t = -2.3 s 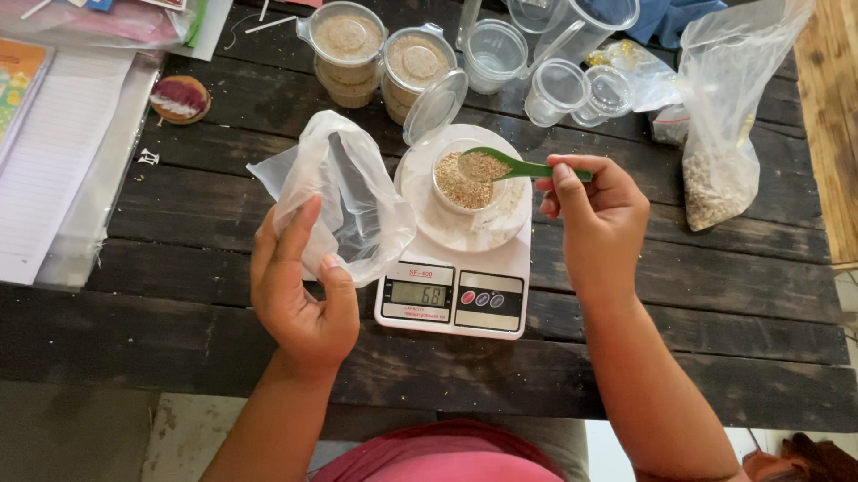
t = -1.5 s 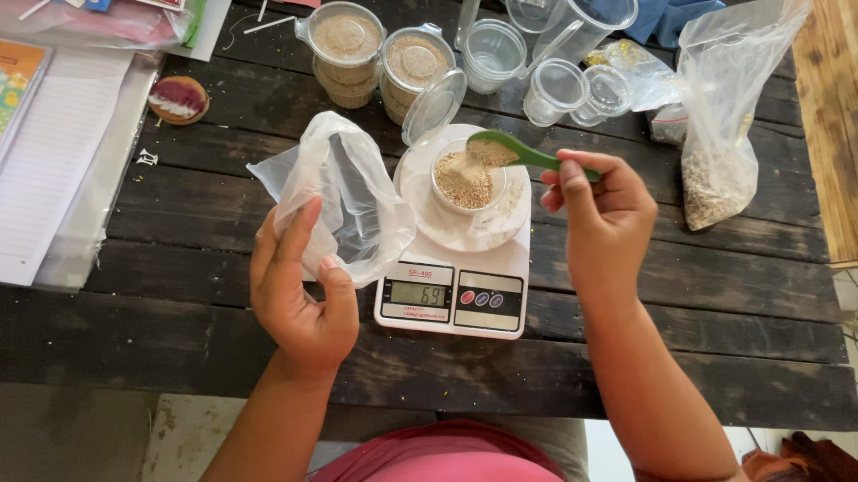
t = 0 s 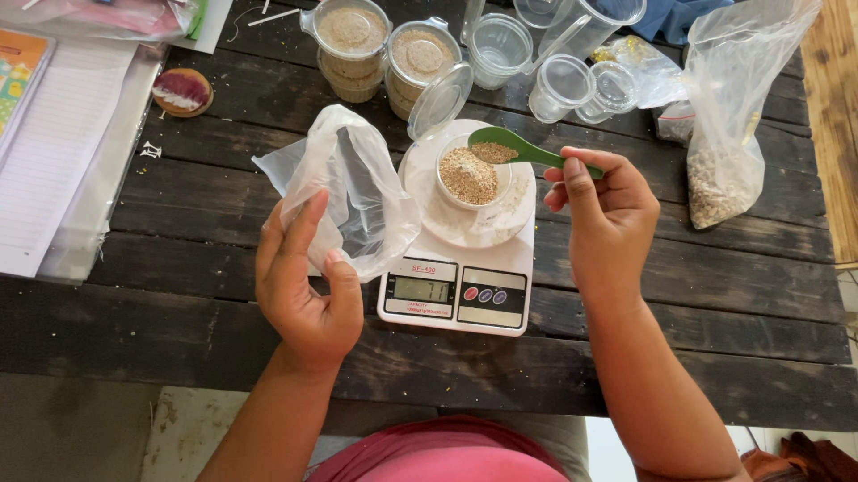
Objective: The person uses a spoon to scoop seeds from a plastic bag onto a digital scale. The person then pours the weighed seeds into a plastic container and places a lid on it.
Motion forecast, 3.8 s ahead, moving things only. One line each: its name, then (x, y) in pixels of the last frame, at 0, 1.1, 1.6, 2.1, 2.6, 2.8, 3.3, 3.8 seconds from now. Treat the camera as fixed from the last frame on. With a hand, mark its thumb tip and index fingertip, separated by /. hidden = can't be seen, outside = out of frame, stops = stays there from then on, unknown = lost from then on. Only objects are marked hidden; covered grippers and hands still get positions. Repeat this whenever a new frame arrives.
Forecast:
green plastic spoon: (528, 153) (526, 151) (528, 151) (527, 158) (525, 160) (534, 148) (558, 147) (504, 163)
right hand: (573, 163)/(565, 157) (572, 165)/(563, 159) (574, 164)/(566, 159) (575, 166)/(567, 162) (563, 166)/(559, 161) (575, 167)/(574, 159) (604, 172)/(603, 160) (537, 176)/(532, 170)

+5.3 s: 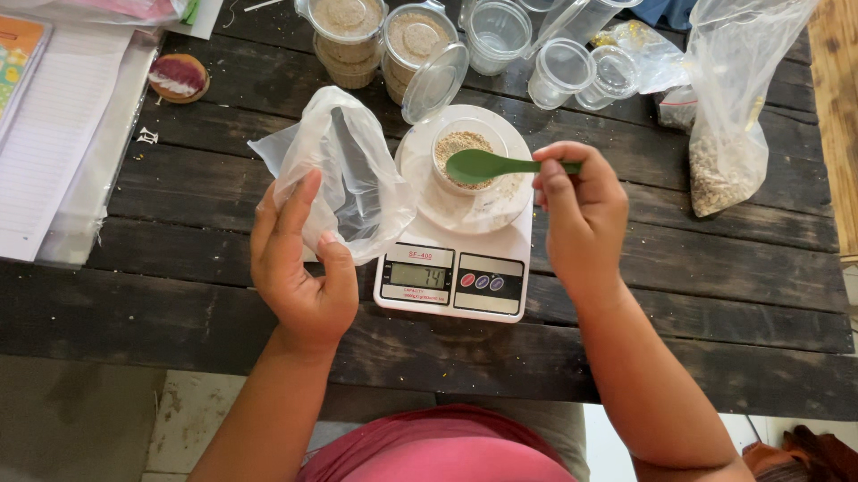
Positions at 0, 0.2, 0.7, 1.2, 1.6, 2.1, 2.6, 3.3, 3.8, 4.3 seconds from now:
green plastic spoon: (504, 166) (498, 154) (524, 162) (560, 137) (496, 176) (361, 271) (342, 307) (351, 286) (355, 275) hidden
translucent plastic bag with rolled rim: (341, 175) (342, 175) (341, 176) (339, 177) (341, 204) (345, 278) (342, 277) (350, 242) (365, 237) (362, 239)
left hand: (325, 230)/(315, 176) (328, 231)/(318, 174) (325, 231)/(318, 175) (322, 231)/(314, 176) (325, 268)/(311, 212) (315, 358)/(314, 309) (305, 355)/(309, 301) (294, 287)/(268, 248) (303, 251)/(292, 228) (263, 247)/(252, 241)
right hand: (553, 161)/(535, 159) (542, 152)/(525, 148) (574, 159)/(553, 153) (606, 151)/(600, 138) (560, 198)/(539, 184) (409, 299)/(386, 285) (394, 314)/(369, 307) (368, 287)/(373, 295) (368, 271)/(361, 286) (389, 257)/(373, 267)

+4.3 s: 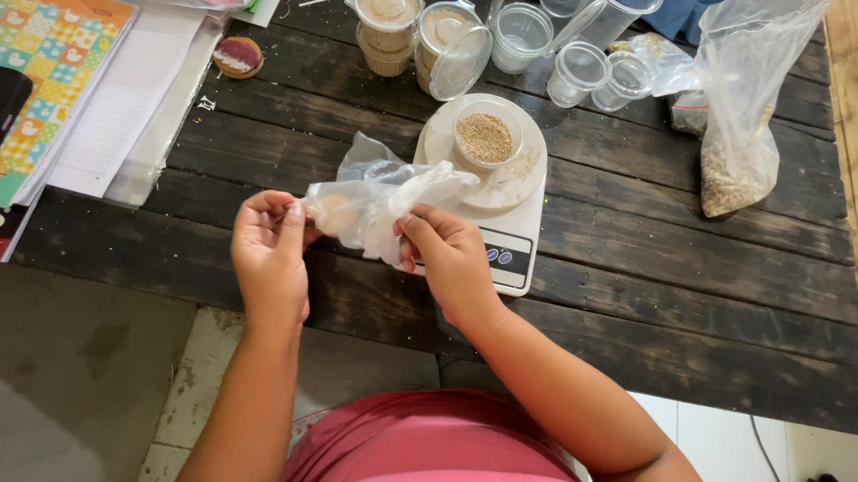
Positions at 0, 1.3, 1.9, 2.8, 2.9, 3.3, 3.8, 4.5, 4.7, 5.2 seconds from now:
green plastic spoon: hidden (402, 190) (409, 171) (530, 116) (533, 120) (538, 124) (540, 121) stops
translucent plastic bag with rolled rim: (383, 204) (383, 151) (377, 129) (344, 39) (349, 33) (334, 54) (331, 64) stops
left hand: (295, 205)/(286, 198) (333, 175)/(348, 139) (330, 157)/(336, 108) (303, 48)/outside (305, 35)/outside (291, 66)/outside (290, 61)/(286, 14) stops
right hand: (407, 220)/(391, 228) (450, 189)/(428, 179) (465, 170)/(439, 161) (582, 122)/(563, 111) (582, 126)/(563, 115) (587, 135)/(570, 123) (588, 133)/(574, 120) stops

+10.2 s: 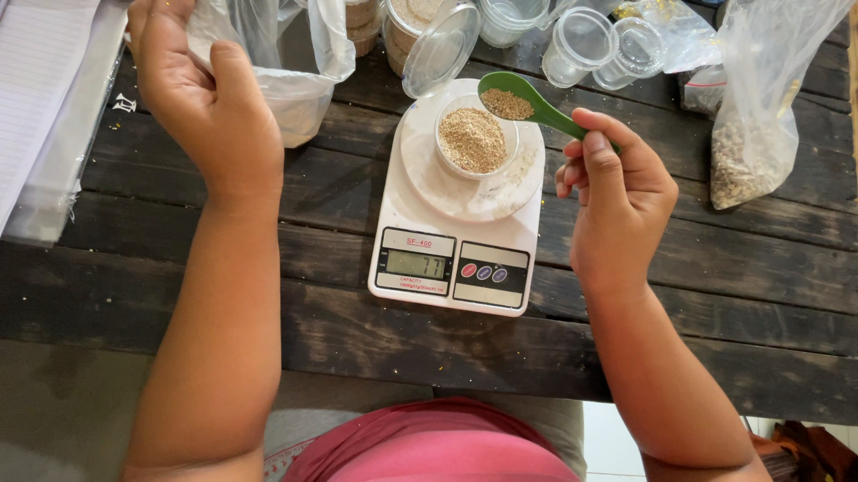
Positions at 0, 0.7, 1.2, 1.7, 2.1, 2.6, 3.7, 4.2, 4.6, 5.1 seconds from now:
green plastic spoon: (542, 112) (542, 110) (541, 110) (541, 109) (538, 110) (524, 127) (540, 125) (347, 227) (342, 207) (348, 209)
translucent plastic bag with rolled rim: (276, 60) (275, 59) (275, 60) (275, 60) (274, 60) (275, 59) (303, 45) (328, 217) (337, 202) (340, 203)
left hand: (213, 48)/outside (212, 49)/outside (213, 49)/outside (211, 50)/outside (210, 48)/outside (211, 47)/outside (264, 110)/(237, 9) (291, 288)/(292, 230) (316, 299)/(285, 232) (289, 219)/(271, 192)
right hand: (595, 135)/(578, 117) (594, 136)/(579, 116) (595, 135)/(578, 116) (595, 135)/(578, 116) (595, 137)/(577, 116) (578, 148)/(554, 131) (596, 164)/(581, 147) (392, 241)/(373, 232) (363, 227)/(351, 212) (363, 229)/(349, 217)

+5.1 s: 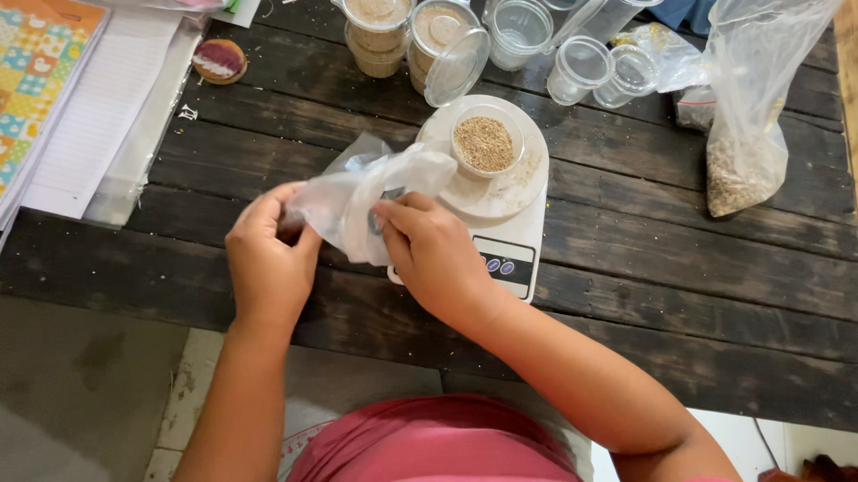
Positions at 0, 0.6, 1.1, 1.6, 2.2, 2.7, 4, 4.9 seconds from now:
green plastic spoon: (373, 200) (379, 203) (366, 198) (376, 193) (411, 167) (523, 120) (542, 125) (544, 123)
translucent plastic bag with rolled rim: (366, 198) (354, 202) (336, 195) (349, 174) (348, 130) (356, 79) (321, 92) (322, 92)
left hand: (320, 212)/(306, 188) (284, 189)/(290, 173) (261, 208)/(241, 185) (350, 221)/(337, 181) (320, 166)/(283, 93) (304, 66)/(302, 4) (252, 87)/(275, 67) (252, 86)/(275, 66)
right hand: (385, 218)/(374, 209) (401, 205)/(381, 191) (412, 199)/(393, 188) (425, 192)/(403, 181) (470, 169)/(446, 155) (580, 134)/(561, 114) (591, 146)/(577, 127) (593, 147)/(578, 126)

